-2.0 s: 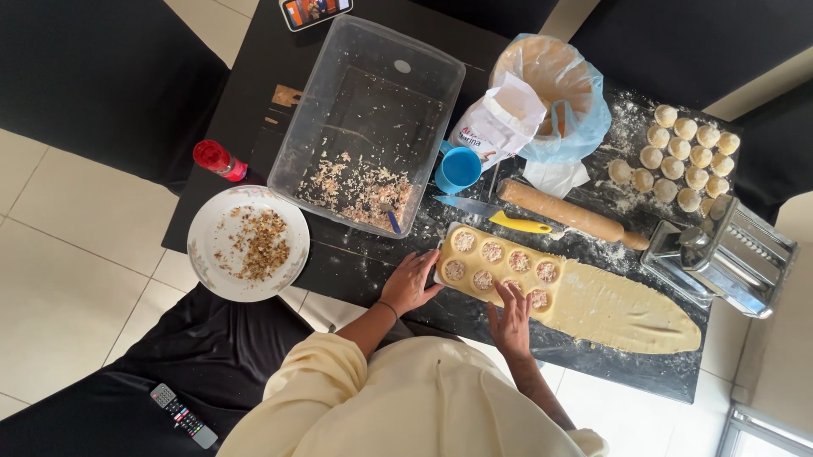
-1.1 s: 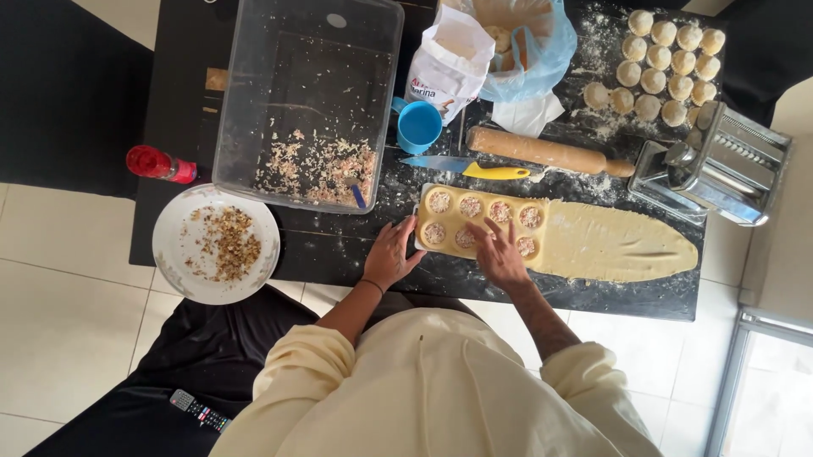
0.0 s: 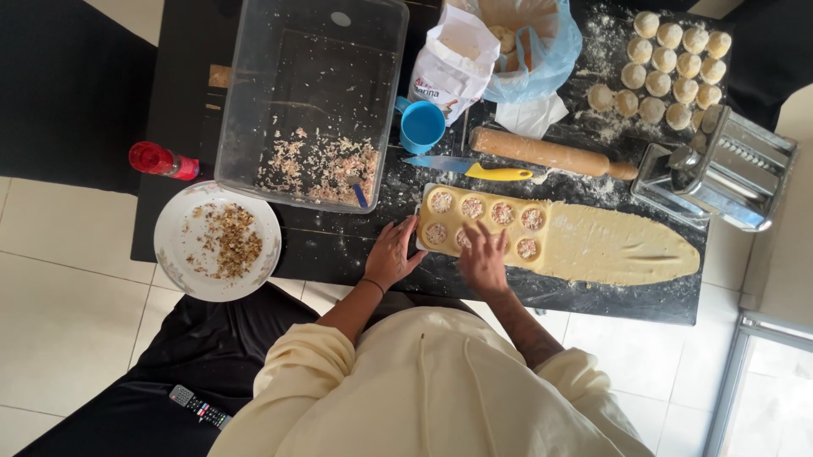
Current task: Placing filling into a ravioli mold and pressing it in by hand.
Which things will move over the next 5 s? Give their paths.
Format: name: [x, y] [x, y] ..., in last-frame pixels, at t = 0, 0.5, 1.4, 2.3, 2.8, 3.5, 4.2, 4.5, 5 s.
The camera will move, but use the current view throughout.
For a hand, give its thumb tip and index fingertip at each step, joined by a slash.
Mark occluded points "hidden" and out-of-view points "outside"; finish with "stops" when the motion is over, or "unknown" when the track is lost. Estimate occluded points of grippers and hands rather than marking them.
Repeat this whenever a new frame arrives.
right hand: [462, 249]/[465, 240] [422, 165]/[423, 132] [460, 163]/[456, 145] [501, 251]/[500, 231] [493, 248]/[495, 226] [419, 161]/[425, 133] [480, 180]/[468, 162] [538, 225]/[527, 208] [530, 236]/[515, 210]

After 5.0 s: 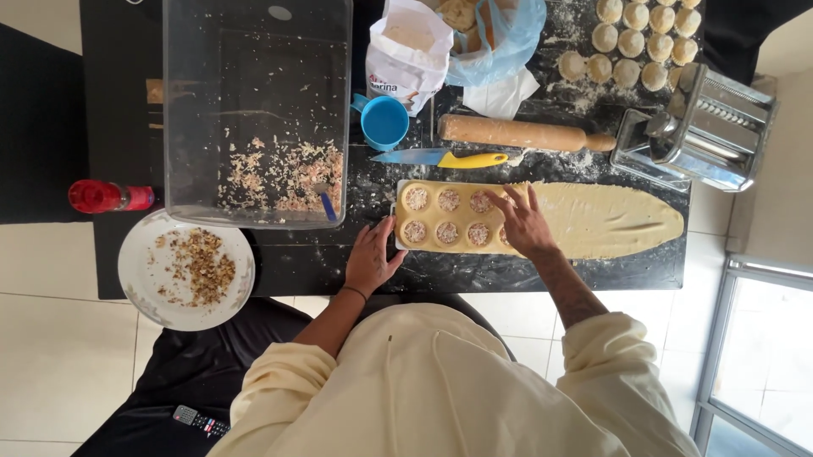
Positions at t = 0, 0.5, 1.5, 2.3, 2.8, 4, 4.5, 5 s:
right hand: [508, 215]/[489, 191] [486, 231]/[490, 206] [489, 236]/[490, 206] [491, 230]/[492, 203] [390, 158]/[386, 126] [401, 151]/[392, 136] [474, 219]/[484, 191] [464, 221]/[475, 191]

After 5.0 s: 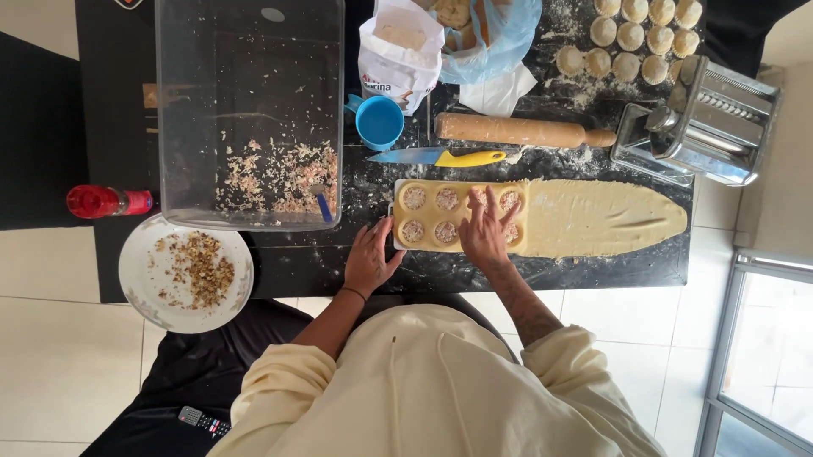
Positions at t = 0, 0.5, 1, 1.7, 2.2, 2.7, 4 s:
right hand: [465, 220]/[476, 190] [469, 223]/[473, 202] [471, 222]/[478, 194] [461, 218]/[471, 193] [478, 231]/[475, 213] [494, 231]/[488, 215] [497, 214]/[489, 189]

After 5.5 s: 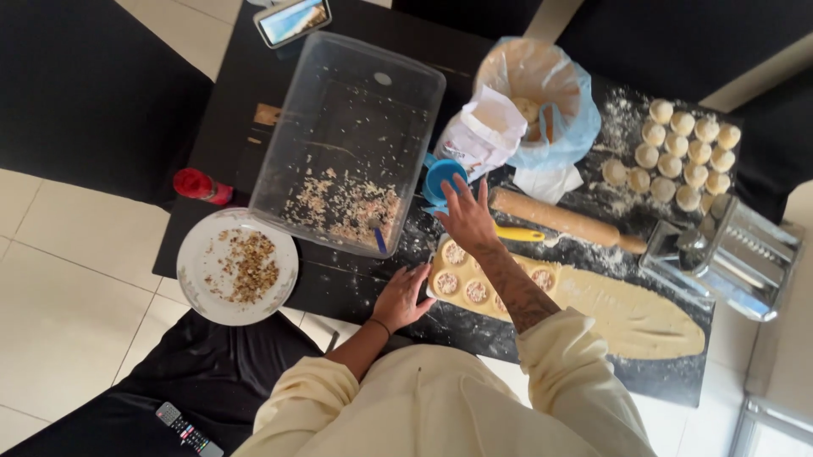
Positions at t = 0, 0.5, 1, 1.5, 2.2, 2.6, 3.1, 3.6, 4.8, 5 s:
right hand: [436, 215]/[445, 185] [440, 209]/[444, 181] [439, 210]/[443, 177] [532, 280]/[523, 257] [536, 313]/[524, 286] [528, 300]/[528, 288] [436, 194]/[446, 170] [451, 197]/[452, 178] [536, 313]/[524, 290] [530, 324]/[522, 301]

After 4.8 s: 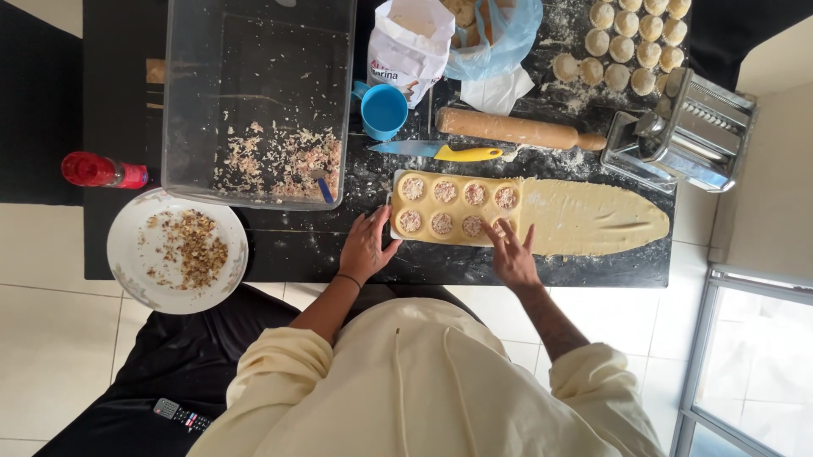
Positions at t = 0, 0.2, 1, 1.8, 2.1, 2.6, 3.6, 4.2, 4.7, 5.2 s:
right hand: [499, 244]/[483, 224] [495, 257]/[483, 235] [489, 261]/[480, 238] [488, 264]/[479, 239] [486, 267]/[476, 239] [481, 264]/[473, 242] [382, 144]/[385, 118] [488, 223]/[494, 189] [464, 254]/[472, 230] [463, 256]/[468, 228]

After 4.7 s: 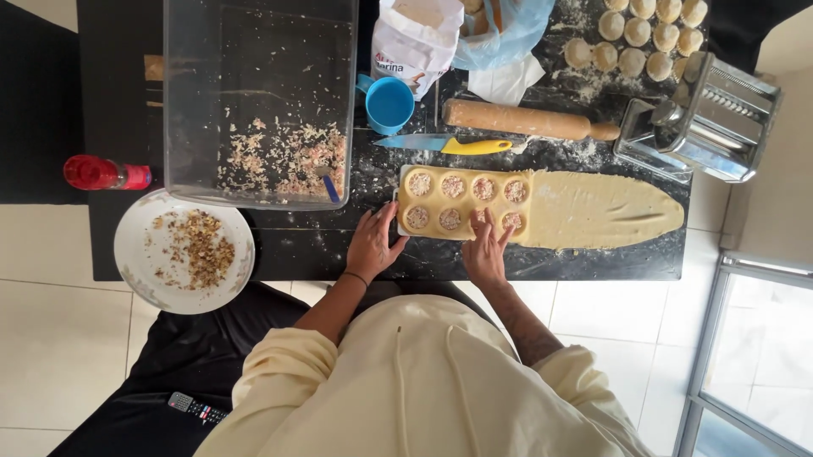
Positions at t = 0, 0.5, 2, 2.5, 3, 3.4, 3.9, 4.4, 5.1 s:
right hand: [470, 242]/[478, 217] [469, 244]/[474, 216] [489, 258]/[480, 234] [471, 257]/[470, 224] [501, 255]/[494, 243] [490, 261]/[483, 239] [489, 258]/[478, 239] [498, 229]/[481, 216] [502, 251]/[489, 231]

